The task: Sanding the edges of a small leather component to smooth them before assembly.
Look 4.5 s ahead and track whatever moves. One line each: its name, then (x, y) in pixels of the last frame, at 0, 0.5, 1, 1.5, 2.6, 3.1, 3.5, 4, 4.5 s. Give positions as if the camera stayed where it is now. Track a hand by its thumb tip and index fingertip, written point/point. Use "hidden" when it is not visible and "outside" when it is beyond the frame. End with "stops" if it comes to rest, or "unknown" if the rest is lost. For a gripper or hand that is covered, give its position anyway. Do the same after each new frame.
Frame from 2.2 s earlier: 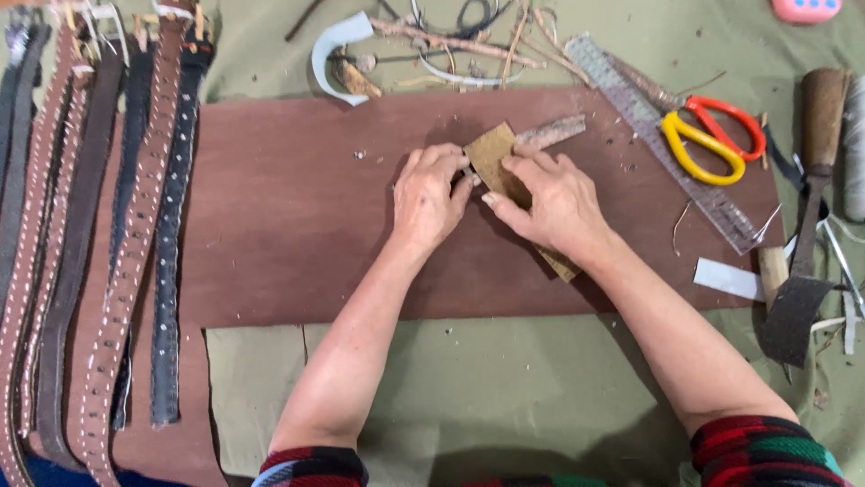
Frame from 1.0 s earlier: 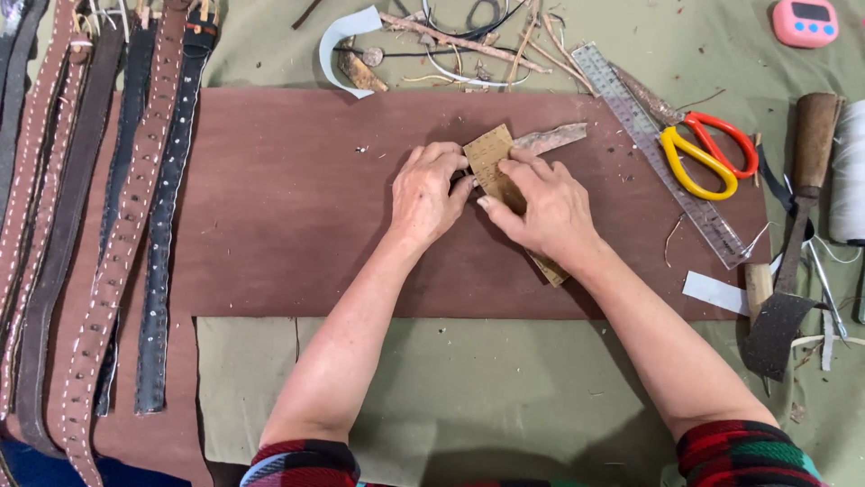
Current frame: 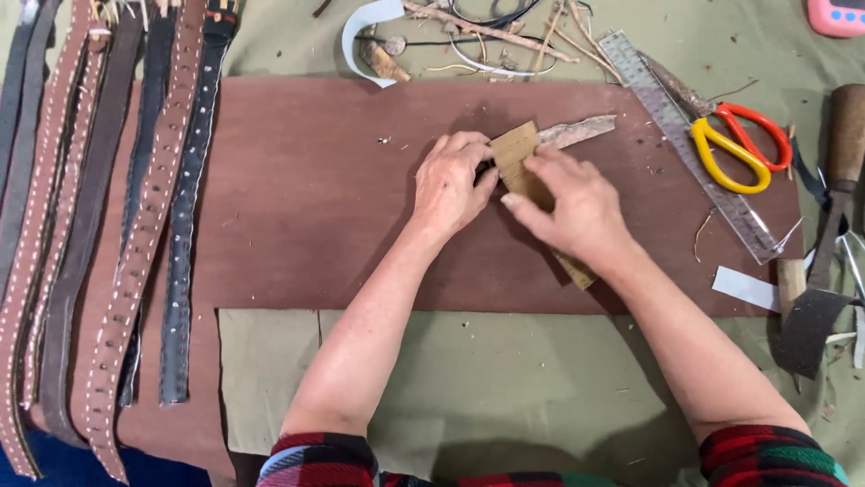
tan sandpaper strip: (541, 200) (580, 160) (595, 157) (569, 173) (567, 183) (585, 167) (578, 178) (587, 168) (589, 163)
small mottled leather strip: (553, 137) (534, 146) (544, 141) (527, 150) (575, 140) (537, 154) (528, 160) (538, 145) (539, 148)
left hand: (492, 177)/(490, 159) (492, 176)/(490, 160) (491, 176)/(489, 159) (492, 177)/(491, 159) (497, 166)/(497, 145) (498, 173)/(497, 161) (498, 173)/(496, 165) (510, 172)/(502, 141) (505, 176)/(502, 155)
right hand: (509, 202)/(523, 163) (551, 154)/(574, 120) (564, 151)/(592, 117) (536, 169)/(555, 140) (531, 184)/(548, 149) (548, 161)/(568, 129) (537, 177)/(557, 140) (556, 169)/(574, 135) (552, 162)/(574, 127)

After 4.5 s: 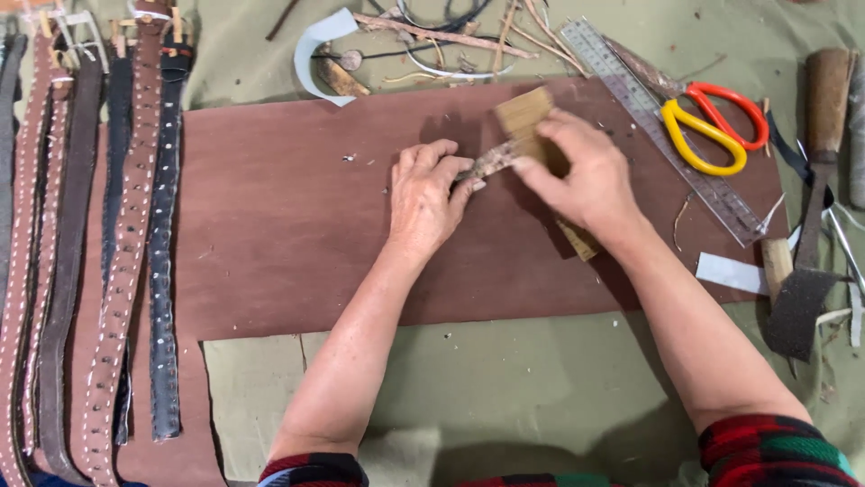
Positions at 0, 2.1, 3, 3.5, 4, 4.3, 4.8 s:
tan sandpaper strip: (556, 165) (569, 115) (636, 162) (636, 162) (636, 162) (616, 153) (610, 152)
small mottled leather strip: (507, 153) (510, 154) (453, 169) (451, 148) (422, 139) (438, 133) (501, 159)
left hand: (475, 185)/(469, 165) (478, 179)/(471, 163) (399, 138)/(412, 138) (452, 153)/(449, 164) (454, 154)/(454, 163) (455, 160)/(459, 157) (493, 198)/(488, 175)
right hand: (518, 168)/(536, 130) (529, 185)/(525, 166) (487, 189)/(490, 206) (489, 174)/(485, 193) (494, 172)/(489, 160) (589, 187)/(591, 123) (575, 178)/(573, 125)

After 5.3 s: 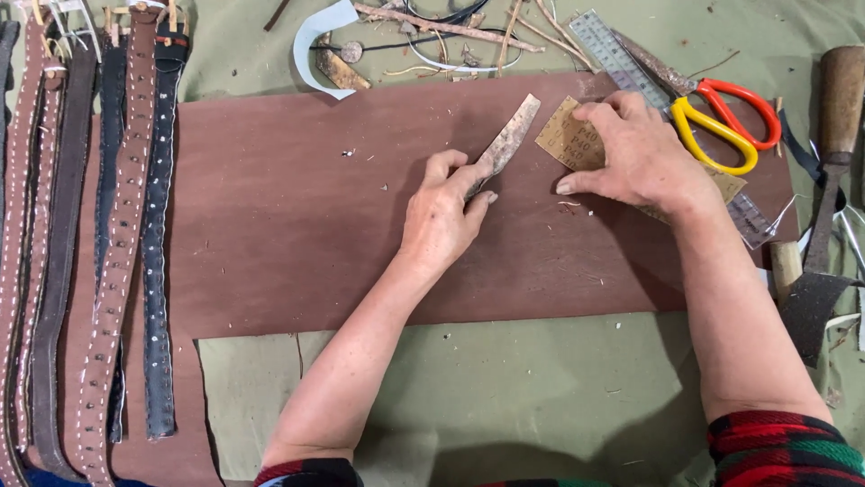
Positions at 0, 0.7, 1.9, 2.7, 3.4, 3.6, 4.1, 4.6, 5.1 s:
tan sandpaper strip: (603, 152) (607, 131) (550, 161) (543, 161) (558, 137) (524, 177) (555, 144) (554, 149) (513, 188)
small mottled leather strip: (503, 146) (505, 146) (499, 161) (493, 163) (505, 150) (524, 128) (505, 155) (502, 158) (521, 135)
left hand: (483, 199)/(487, 170) (487, 197)/(491, 183) (480, 197)/(478, 187) stops
right hand: (560, 189)/(577, 114) (574, 141)/(575, 108) (522, 171)/(523, 137) (515, 170)/(518, 135) (526, 149)/(533, 117) (498, 184)/(501, 152) (526, 150)/(535, 118) (517, 158)/(526, 125) (490, 187)/(494, 152)

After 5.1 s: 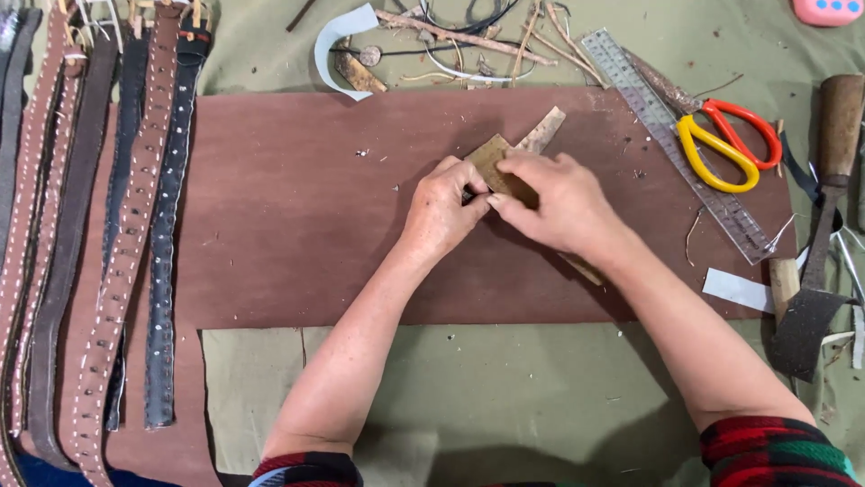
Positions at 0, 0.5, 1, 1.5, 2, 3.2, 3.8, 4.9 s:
tan sandpaper strip: (524, 193) (540, 175) (547, 162) (571, 187) (581, 161) (531, 189) (598, 147) (582, 146)
small mottled leather strip: (532, 143) (539, 134) (565, 112) (539, 144) (534, 164) (535, 134) (531, 139) (524, 138)
left hand: (489, 202)/(483, 194) (492, 203)/(484, 195) (489, 198)/(484, 191) (499, 197)/(498, 174) (490, 191)/(487, 194) (476, 179)/(475, 172) (480, 178)/(480, 170) (467, 184)/(474, 177)
right hand: (500, 193)/(506, 159) (512, 181)/(519, 152) (521, 173)/(531, 144) (535, 163)/(535, 135) (549, 161)/(561, 128) (511, 188)/(519, 155) (561, 141)/(579, 112) (545, 145)/(559, 116)

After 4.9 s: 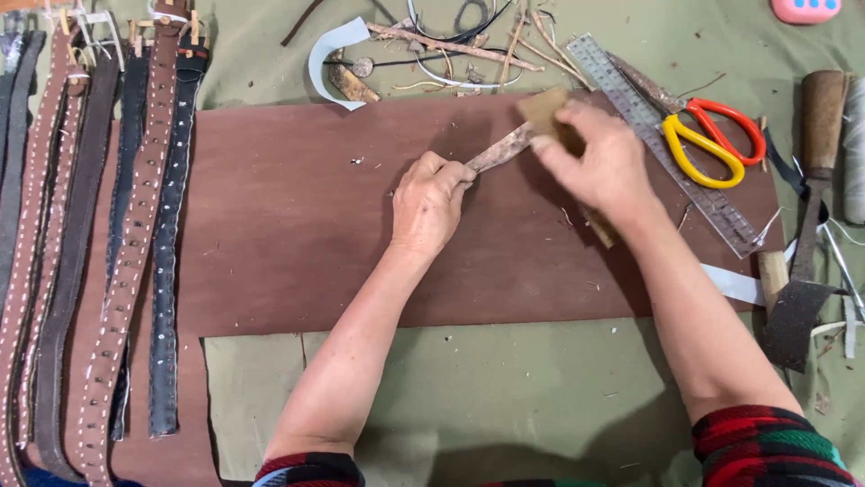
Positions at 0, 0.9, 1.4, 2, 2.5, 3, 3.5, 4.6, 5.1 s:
tan sandpaper strip: (570, 149) (555, 155) (570, 146) (578, 146) (560, 151) (522, 180) (557, 158) (563, 164) (557, 157)
small mottled leather strip: (514, 143) (502, 147) (512, 142) (496, 139) (501, 131) (536, 138) (506, 153) (506, 155) (495, 151)
left hand: (460, 189)/(466, 183) (463, 180)/(467, 165) (459, 174)/(463, 172) (451, 163)/(456, 153) (456, 169)/(463, 158) (466, 186)/(469, 173) (467, 186)/(468, 172) (473, 184)/(467, 164) (463, 178)/(457, 159)
right hand: (534, 150)/(547, 120) (527, 158)/(544, 124) (537, 146)/(554, 110) (544, 144)/(563, 104) (528, 148)/(548, 114) (493, 184)/(505, 151) (523, 159)/(543, 127) (532, 146)/(559, 121) (524, 143)/(553, 117)

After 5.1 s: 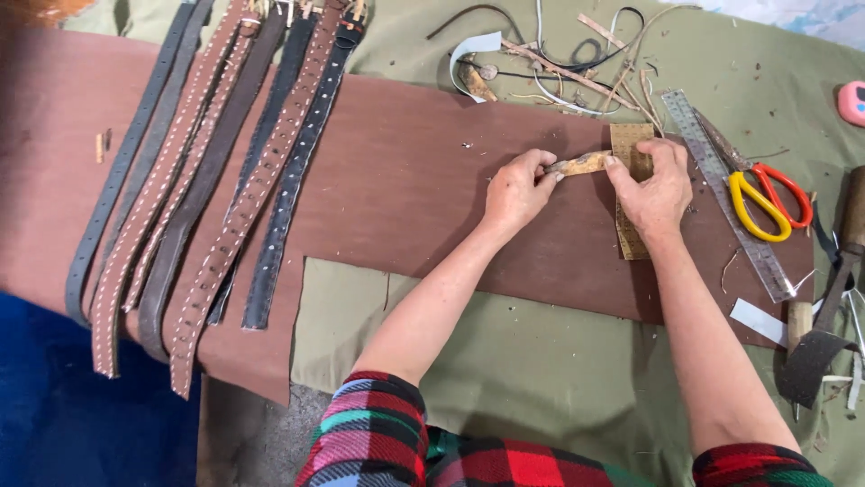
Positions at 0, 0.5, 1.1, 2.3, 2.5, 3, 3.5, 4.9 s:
tan sandpaper strip: (635, 181) (635, 174) (635, 174) (583, 198) (605, 197) (613, 174) (578, 216) (627, 188)
small mottled leather strip: (589, 162) (593, 157) (592, 157) (595, 153) (595, 154) (570, 174) (591, 169) (576, 176)
left hand: (555, 178)/(553, 162) (555, 172)/(555, 157) (555, 171)/(556, 152) (542, 175)/(541, 162) (546, 177)/(545, 163) (541, 191)/(537, 181) (528, 197)/(535, 196) (526, 197)/(533, 196)
right hand: (610, 164)/(640, 148) (610, 158)/(640, 144) (607, 161)/(638, 144) (559, 195)/(575, 173) (581, 196)/(602, 172) (585, 178)/(607, 165) (557, 213)/(576, 184) (597, 180)/(619, 158)

